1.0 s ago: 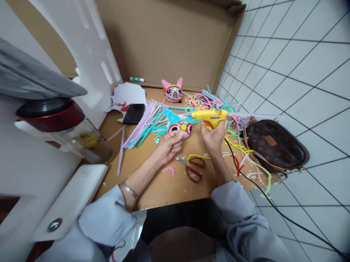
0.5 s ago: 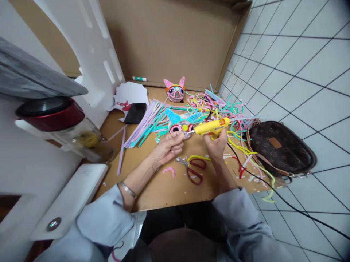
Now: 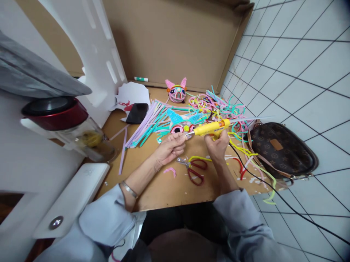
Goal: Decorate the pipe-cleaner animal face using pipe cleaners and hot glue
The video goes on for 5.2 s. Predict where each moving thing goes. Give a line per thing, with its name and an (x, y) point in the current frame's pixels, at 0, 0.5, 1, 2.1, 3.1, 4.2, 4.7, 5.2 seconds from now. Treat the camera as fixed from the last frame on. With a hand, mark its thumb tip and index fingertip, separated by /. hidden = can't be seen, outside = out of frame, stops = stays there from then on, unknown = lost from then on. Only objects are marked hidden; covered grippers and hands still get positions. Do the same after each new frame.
yellow hot glue gun: (213, 127) (213, 127) (212, 128) (217, 144) (225, 149) stops
left hand: (189, 139)/(182, 142) (189, 138)/(183, 142) (189, 139)/(183, 141) (190, 135)/(185, 139) (192, 139)/(189, 143) (179, 128)/(172, 125) (175, 129)/(171, 125) (173, 130)/(170, 125)
right hand: (208, 135)/(213, 132) (209, 135)/(212, 133) (208, 135)/(212, 134) (216, 150)/(223, 146) (192, 139)/(191, 142) (200, 128)/(199, 130) (193, 131)/(193, 132) (191, 133)/(190, 133)

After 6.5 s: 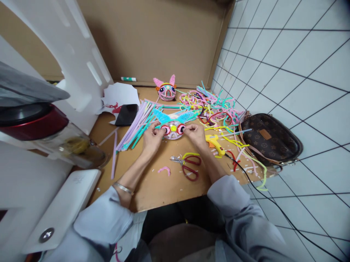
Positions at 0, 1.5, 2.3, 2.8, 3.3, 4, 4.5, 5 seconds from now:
right hand: (183, 130)/(182, 131) (183, 131)/(182, 132) (184, 131)/(183, 133) (184, 128)/(185, 131) (185, 130)/(180, 129) (185, 131)/(181, 128) (190, 127)/(190, 127) (191, 127)/(191, 131)

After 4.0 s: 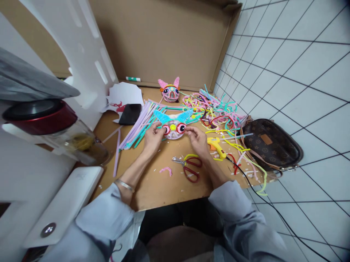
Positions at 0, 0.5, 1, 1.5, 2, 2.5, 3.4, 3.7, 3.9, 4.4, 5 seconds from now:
left hand: (165, 129)/(163, 125) (166, 129)/(163, 124) (166, 129)/(163, 124) (166, 129)/(164, 124) (166, 129)/(164, 124) (159, 126)/(157, 122) (160, 114)/(184, 124) (164, 115)/(166, 129) (154, 114)/(154, 117) (146, 126)/(151, 127) (149, 128)/(154, 128)
right hand: (187, 132)/(183, 129) (192, 129)/(192, 128) (193, 129)/(193, 133) (193, 130)/(192, 131) (187, 135)/(186, 134) (195, 130)/(194, 133) (191, 136)/(187, 135) (189, 135)/(191, 144) (187, 137)/(183, 139) (176, 149)/(170, 142) (176, 146)/(172, 145)

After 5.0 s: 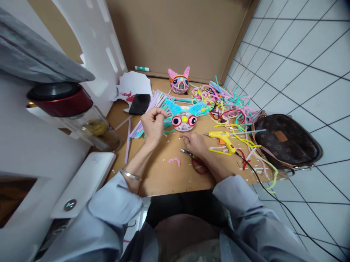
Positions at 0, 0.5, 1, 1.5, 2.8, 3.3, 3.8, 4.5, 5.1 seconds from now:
left hand: (161, 118)/(165, 119) (163, 119)/(169, 120) (168, 122)/(174, 124) (176, 139)/(177, 141) (176, 139)/(175, 143) (172, 139)/(174, 142) unknown
right hand: (184, 138)/(180, 137) (181, 139)/(181, 142) (183, 139)/(181, 139) (186, 135)/(189, 140) (189, 137)/(192, 140) (185, 141)/(185, 144) (182, 139)/(181, 142) (182, 138)/(180, 139) (187, 137)/(186, 142)

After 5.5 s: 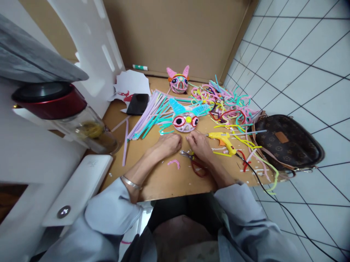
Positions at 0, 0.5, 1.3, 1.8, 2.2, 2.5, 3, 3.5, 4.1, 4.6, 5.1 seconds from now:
left hand: (179, 142)/(177, 146) (177, 141)/(176, 146) (177, 144)/(177, 147) (185, 139)/(179, 142) (188, 139)/(179, 141) (187, 139)/(181, 142) (188, 139)/(182, 141) (188, 139)/(182, 140) (184, 140)/(183, 142) (183, 139)/(182, 140) (186, 138)/(184, 139)
right hand: (188, 137)/(188, 143) (187, 140)/(185, 143) (186, 139)/(186, 142) (187, 137)/(187, 140) (184, 139)/(185, 140) (182, 139)/(184, 141) (183, 139)/(185, 141) (185, 139)/(187, 140) (183, 139)/(187, 141) (197, 143)/(195, 140) (219, 141)/(226, 141)

